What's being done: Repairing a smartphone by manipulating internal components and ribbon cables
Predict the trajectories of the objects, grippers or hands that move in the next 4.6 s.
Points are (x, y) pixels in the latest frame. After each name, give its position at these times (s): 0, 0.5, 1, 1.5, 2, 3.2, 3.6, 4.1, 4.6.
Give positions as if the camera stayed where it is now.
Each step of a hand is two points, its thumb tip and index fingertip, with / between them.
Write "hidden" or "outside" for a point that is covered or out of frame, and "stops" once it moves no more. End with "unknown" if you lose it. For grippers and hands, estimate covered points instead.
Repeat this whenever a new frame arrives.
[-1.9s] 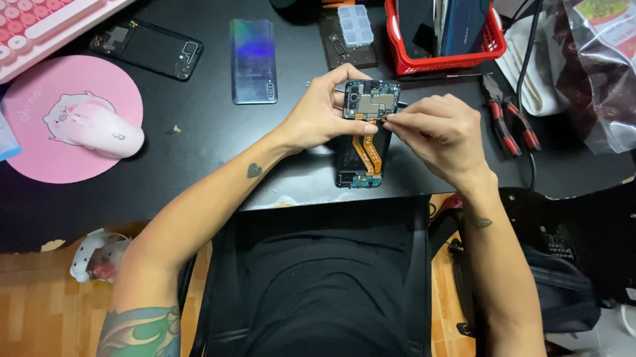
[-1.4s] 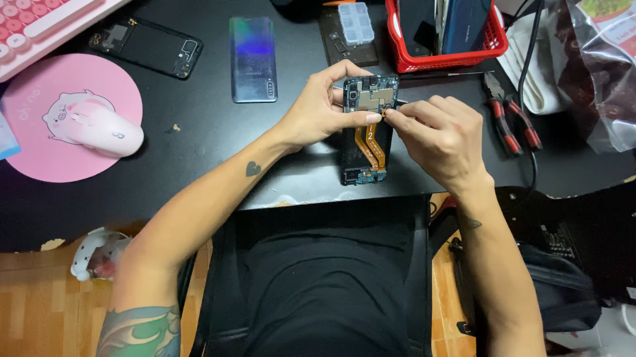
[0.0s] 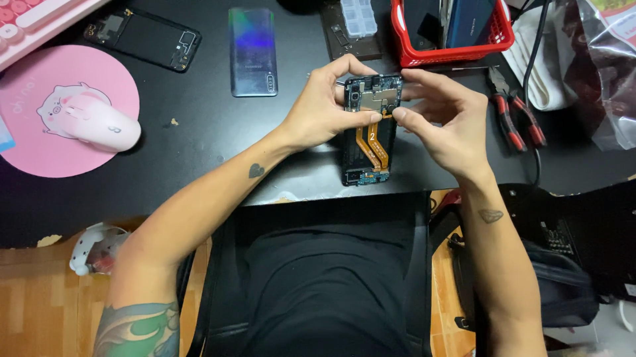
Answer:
opened smartphone with orange ribbon cables: (371, 130) (372, 132) (372, 130) (371, 131) (372, 135) (363, 142) stops
left hand: (381, 118)/(371, 83) (383, 121)/(374, 88) (383, 120)/(372, 87) (384, 121)/(372, 89) (385, 123)/(376, 91) (379, 112)/(380, 93) (378, 113)/(380, 96) stops
right hand: (394, 113)/(402, 74) (386, 115)/(397, 71) (386, 112)/(399, 67) (386, 112)/(403, 70) (386, 117)/(399, 74) (377, 124)/(389, 79) (381, 123)/(389, 80) (367, 135)/(376, 82) (359, 131)/(372, 80)

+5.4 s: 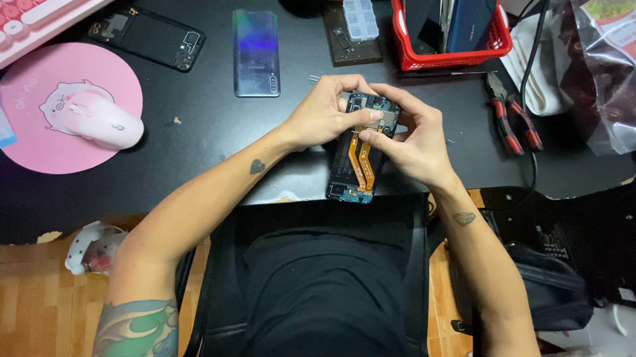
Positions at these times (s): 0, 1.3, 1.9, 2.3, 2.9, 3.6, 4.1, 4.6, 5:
opened smartphone with orange ribbon cables: (362, 148) (330, 151) stops
black phone midframe: (147, 38) (147, 38) (147, 38) (147, 38) (147, 38) (147, 38) (143, 31) (215, 29) (389, 91)
red precision screwdriver: (407, 116) (407, 116) (407, 116) (407, 116) (407, 116) (421, 116) (428, 109) (423, 125) (423, 125)
left hand: (379, 116)/(380, 103) (364, 154)/(359, 116) (352, 147)/(362, 119) (353, 147)/(363, 120) (336, 58)/(334, 63) (342, 97)/(336, 85) (213, 59)/(170, 21) (263, 101)/(242, 66) (356, 163)/(376, 143)
right hand: (361, 132)/(373, 82) (367, 170)/(365, 120) (371, 171)/(370, 124) (371, 172)/(369, 124) (468, 96)/(464, 97) (429, 131)/(434, 125) (437, 125)/(447, 107) (436, 117)/(447, 96) (386, 110)/(379, 106)

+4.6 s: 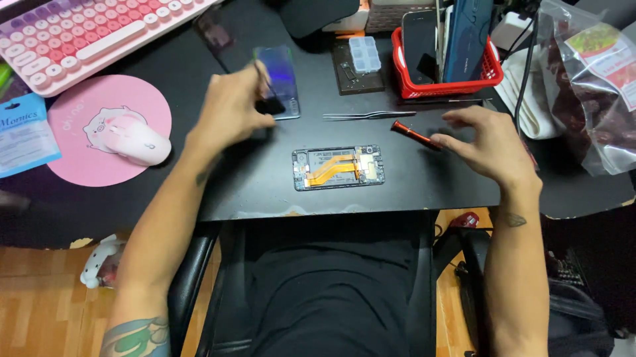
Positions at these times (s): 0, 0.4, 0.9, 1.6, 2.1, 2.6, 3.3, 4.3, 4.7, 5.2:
black phone midframe: (238, 64) (385, 115) (360, 151) (355, 166) (354, 160) (351, 160) (346, 157) (350, 161) (352, 163) (342, 162)
left hand: (276, 124)/(258, 95) (360, 181)/(378, 162) (360, 120)/(369, 109) (366, 137)/(353, 155) (366, 132)/(354, 148) (365, 133)/(351, 149) (364, 131)/(349, 148) (362, 130)/(362, 141) (374, 162)/(375, 146) (355, 159)/(360, 158)
right hand: (433, 139)/(443, 120) (387, 132)/(380, 129) (367, 156)/(368, 175) (374, 158)/(377, 158) (384, 141)/(378, 146) (383, 136)/(381, 141) (386, 134)/(383, 138) (377, 137)/(374, 137) (374, 137)/(376, 140) (368, 142)/(368, 149)

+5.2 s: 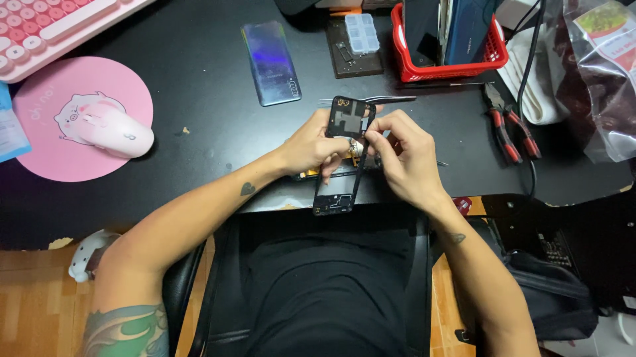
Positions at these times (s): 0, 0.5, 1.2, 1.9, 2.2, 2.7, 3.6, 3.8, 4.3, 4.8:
black phone midframe: (344, 156) (342, 146) (342, 143) (349, 139) (354, 144) (356, 143) (343, 132) (344, 135) (345, 152) (344, 153)
left hand: (355, 149)/(360, 149) (347, 137)/(352, 133) (350, 135)/(347, 146) (361, 127)/(365, 119) (361, 127)/(364, 124) (358, 131)/(363, 129) (357, 106)/(363, 112) (362, 110)/(367, 118) (366, 136)/(371, 141) (365, 135)/(370, 141)
right hand: (368, 130)/(368, 138) (408, 108)/(389, 107) (366, 130)/(370, 116) (371, 122)/(373, 119) (371, 121)/(373, 118) (373, 123)/(378, 116) (394, 151)/(411, 136) (398, 131)/(399, 112) (380, 138)/(384, 128) (374, 139)/(384, 128)

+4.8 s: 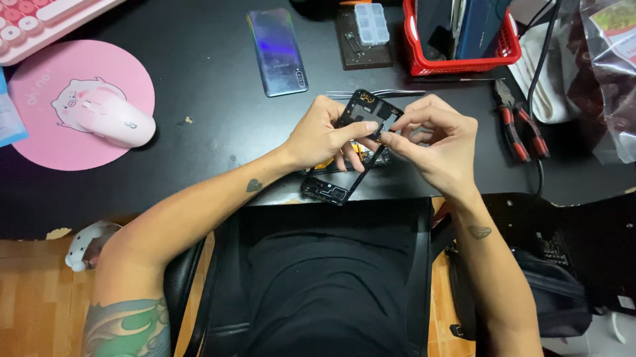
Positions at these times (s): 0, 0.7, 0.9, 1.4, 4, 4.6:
black phone midframe: (352, 148) (338, 162) (339, 159) (338, 160) (343, 126) (342, 125)
left hand: (374, 130)/(378, 136) (371, 138)/(369, 151) (372, 135)/(369, 148) (372, 125)/(366, 151) (351, 87)/(356, 85) (357, 94)/(363, 101)
right hand: (383, 134)/(394, 123) (381, 144)/(377, 149) (380, 137)/(378, 140) (378, 149)/(374, 151) outside unknown

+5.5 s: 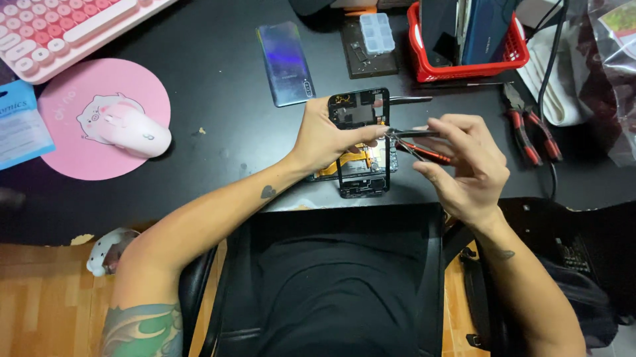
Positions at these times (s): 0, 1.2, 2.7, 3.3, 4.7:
black phone midframe: (361, 143) (364, 150) (360, 152) (362, 170) (370, 168)
metal nail clipper: (413, 139) (401, 141) (431, 120) (392, 138) (382, 147)
left hand: (384, 135)/(379, 112) (374, 118)/(376, 133) (374, 117)/(379, 122) (385, 146)/(401, 123) (385, 149)/(397, 102)
right hand: (415, 160)/(435, 119) (403, 166)/(415, 143) (428, 142)/(457, 99) (385, 156)/(413, 132) (386, 161)/(402, 146)

